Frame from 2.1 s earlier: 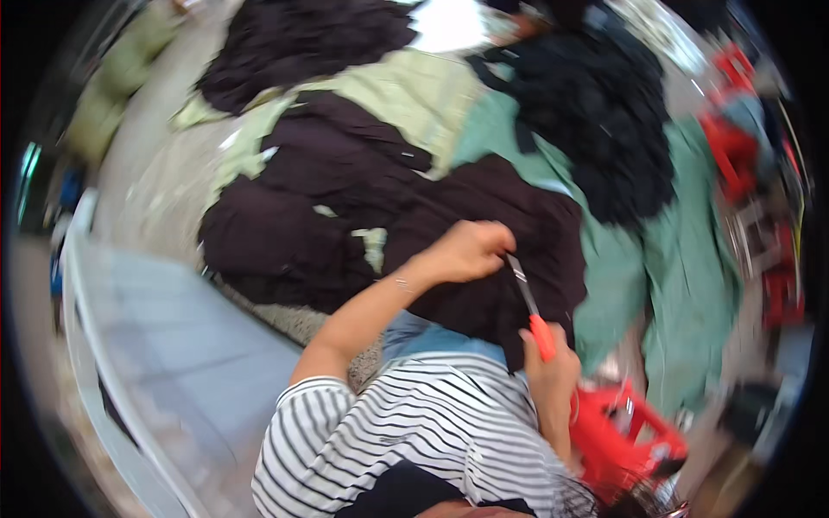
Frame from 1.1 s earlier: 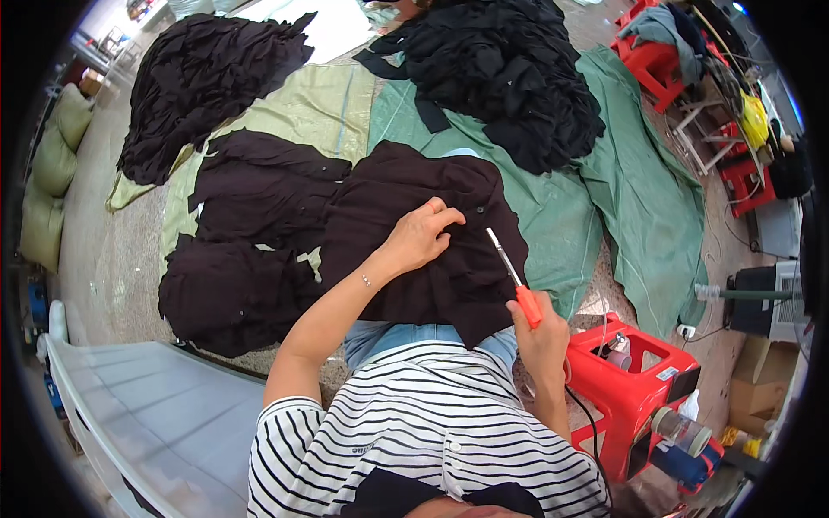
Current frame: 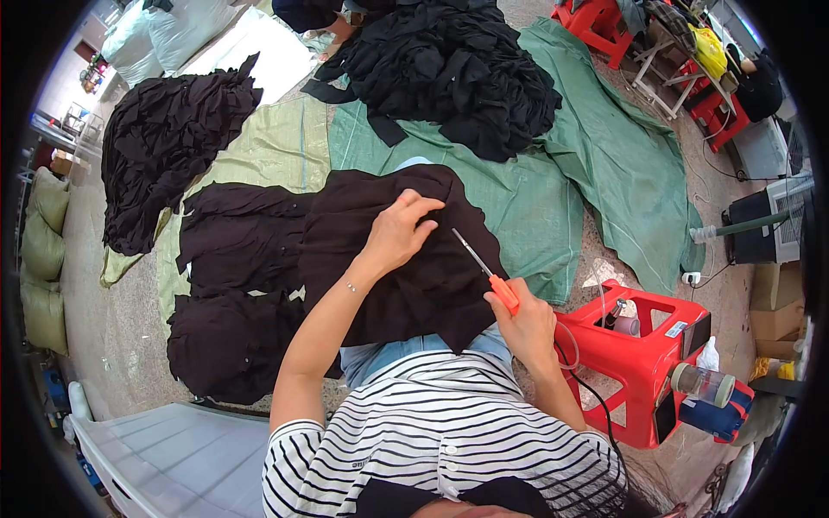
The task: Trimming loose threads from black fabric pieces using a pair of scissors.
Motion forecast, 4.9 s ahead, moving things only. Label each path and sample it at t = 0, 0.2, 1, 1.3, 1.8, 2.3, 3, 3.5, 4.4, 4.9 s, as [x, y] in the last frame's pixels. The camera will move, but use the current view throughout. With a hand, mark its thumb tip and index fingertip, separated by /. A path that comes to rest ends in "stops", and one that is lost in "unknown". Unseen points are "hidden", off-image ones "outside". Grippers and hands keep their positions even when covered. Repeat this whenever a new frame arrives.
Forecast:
orange-handled thread trimming tool: [494, 278] [490, 276] [468, 309] [519, 245] [454, 309] [500, 320] [552, 273] [589, 246] [563, 218] [567, 210]
dark fabric piece: [402, 255] [399, 258] [399, 254] [401, 254] [393, 250] [402, 253] [398, 242] [393, 249] [213, 356] [195, 258]
left hand: [431, 222]/[436, 206] [441, 220]/[441, 207] [399, 282]/[401, 275] [401, 259]/[397, 259] [400, 253]/[398, 250] [436, 249]/[427, 261] [470, 288]/[480, 223] [416, 145]/[388, 144] [115, 403]/[111, 369] [69, 238]/[73, 236]
right hand: [488, 296]/[506, 292] [486, 293]/[506, 291] [485, 320]/[481, 295] [511, 269]/[519, 245] [454, 325]/[482, 317] [497, 330]/[518, 322] [537, 287]/[552, 289] [543, 226]/[550, 209] [550, 225]/[562, 229] [553, 216]/[564, 212]

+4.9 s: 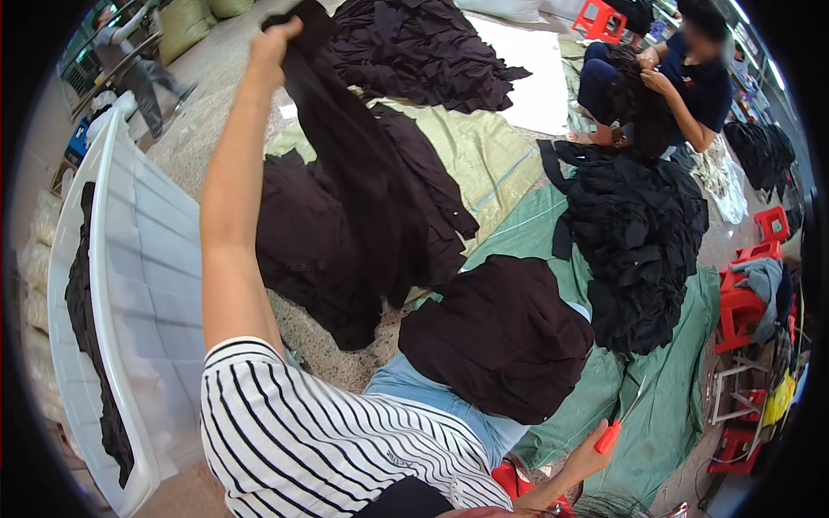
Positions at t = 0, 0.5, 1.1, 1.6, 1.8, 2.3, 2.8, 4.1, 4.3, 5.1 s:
orange-handled thread trimming tool: [614, 426] [612, 411] [571, 413] [507, 433] [513, 431] [499, 426] [526, 432] [514, 443] [503, 439] [531, 454]
dark fabric piece: [360, 162] [235, 106] hidden hidden hidden hidden hidden hidden hidden hidden
dark fabric piece: [499, 334] [499, 334] [516, 343] [515, 341] stops
left hand: [301, 18]/[303, 20] [158, 94]/[147, 86] [474, 351]/[481, 344] [501, 369]/[513, 370] [496, 361]/[506, 362] [498, 367]/[503, 359] [531, 369]/[543, 368] [525, 364]/[522, 358] [525, 360]/[515, 358] [560, 369]/[542, 376]
right hand: [605, 422]/[610, 425] [600, 408]/[611, 406] [561, 416]/[574, 415] [495, 438]/[509, 437] [501, 436]/[513, 437] [487, 434]/[499, 444] [517, 436]/[524, 446] [503, 447]/[513, 453] [493, 444]/[503, 454] [519, 455]/[525, 465]

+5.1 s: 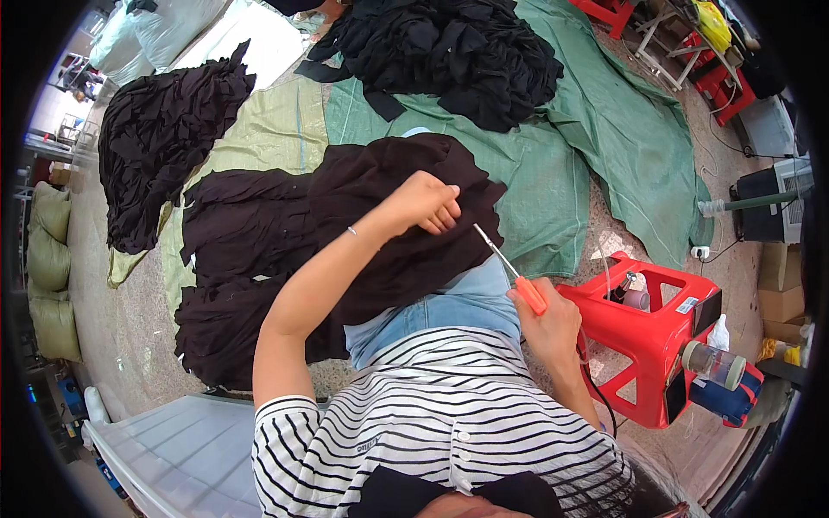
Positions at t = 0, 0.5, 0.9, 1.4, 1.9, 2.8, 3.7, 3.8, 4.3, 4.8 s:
orange-handled thread trimming tool: [521, 281] [524, 276] [508, 277] [553, 248] [574, 239] [525, 174] [530, 206] [527, 199] [499, 241] [537, 226]
dark fabric piece: [402, 223] [404, 207] [402, 213] [409, 218] [404, 171] [182, 365] hidden hidden hidden hidden
dark fabric piece: hidden hidden hidden hidden hidden [399, 245] [414, 239] [414, 240] [406, 217] [413, 217]
left hand: [458, 192]/[453, 214] [457, 229]/[445, 224] [443, 197]/[431, 213] [435, 127]/[433, 121] [372, 112]/[370, 101] [111, 338]/[107, 333] [376, 302]/[384, 288] [352, 304]/[360, 286] [353, 242]/[322, 197] [313, 271]/[306, 263]
right hand: [510, 294]/[530, 294] [516, 287]/[532, 285] [500, 291]/[520, 292] [541, 256]/[554, 256] [561, 248]/[571, 244] [511, 189]/[523, 185] [518, 218]/[528, 211] [513, 210]/[523, 203] [482, 277]/[512, 221] [532, 240]/[545, 216]

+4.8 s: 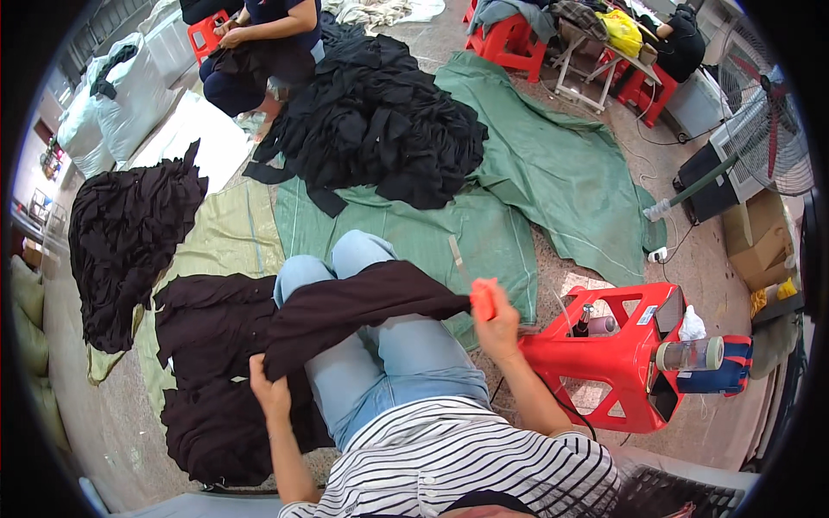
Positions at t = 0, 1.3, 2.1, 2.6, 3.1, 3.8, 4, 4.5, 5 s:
orange-handled thread trimming tool: [477, 290] [429, 323] [448, 301] [437, 302] [431, 341] [478, 332] [505, 301] [526, 290] [520, 265]
dark fabric piece: [363, 304] [371, 323] [375, 326] [370, 326] [365, 328] [365, 326] [368, 322] [354, 330] [181, 349]
left hand: [280, 365]/[273, 358] [364, 285]/[363, 275] [383, 262]/[390, 256] [376, 256]/[380, 251] [368, 295]/[362, 294] [390, 311]/[382, 306] [384, 237]/[370, 221] [435, 317]/[441, 298] [83, 365]/[85, 350]
right hand: [475, 305]/[481, 280] [432, 341]/[444, 326] [448, 317]/[465, 310] [437, 319]/[457, 313] [436, 359]/[453, 347] [478, 349]/[492, 340] [496, 317]/[508, 309] [517, 302]/[528, 297] [511, 281]/[518, 269]

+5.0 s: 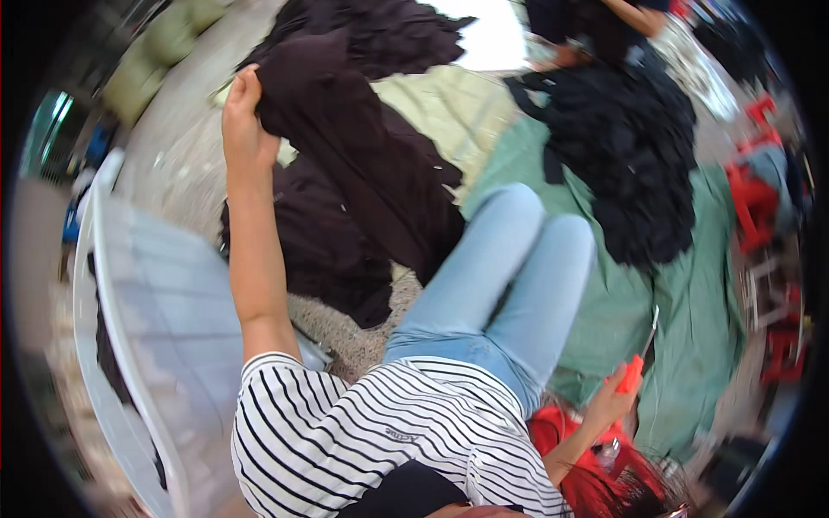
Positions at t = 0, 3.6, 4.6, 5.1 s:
orange-handled thread trimming tool: [639, 361] [630, 327] [641, 344] [625, 404]
stack of dark fabric pieces: [417, 155] [345, 112] [390, 78] [518, 255]
left hand: [244, 73]/[261, 65] [335, 104]/[324, 88] [436, 66]/outside [530, 261]/[541, 245]
right hand: [624, 365]/[633, 362] [618, 326]/[627, 329] [630, 342]/[637, 348] [616, 400]/[622, 402]

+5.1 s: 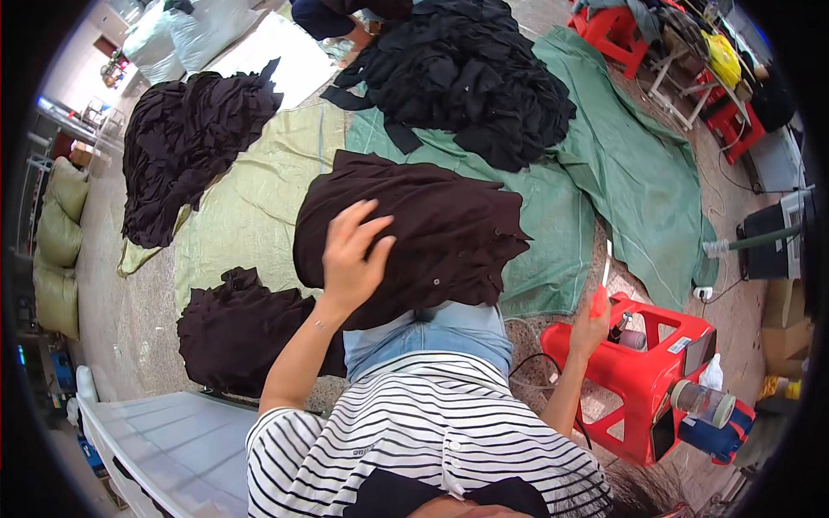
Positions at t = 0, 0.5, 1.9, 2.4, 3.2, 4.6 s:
orange-handled thread trimming tool: [601, 290] [533, 256] [496, 258] [472, 279] [493, 298] [493, 278]
stack of dark fabric pieces: [412, 236] [397, 236] stops
left hand: [395, 243]/[392, 224] [422, 242]/[427, 219] [407, 206]/[411, 192] [409, 227]/[402, 217] [430, 246]/[420, 240] [430, 211]/[433, 202]
right hand: [589, 293]/[597, 290] [515, 272]/[535, 258] [484, 276]/[501, 265] [467, 294]/[485, 284] [481, 317]/[506, 313] [488, 296]/[514, 299]

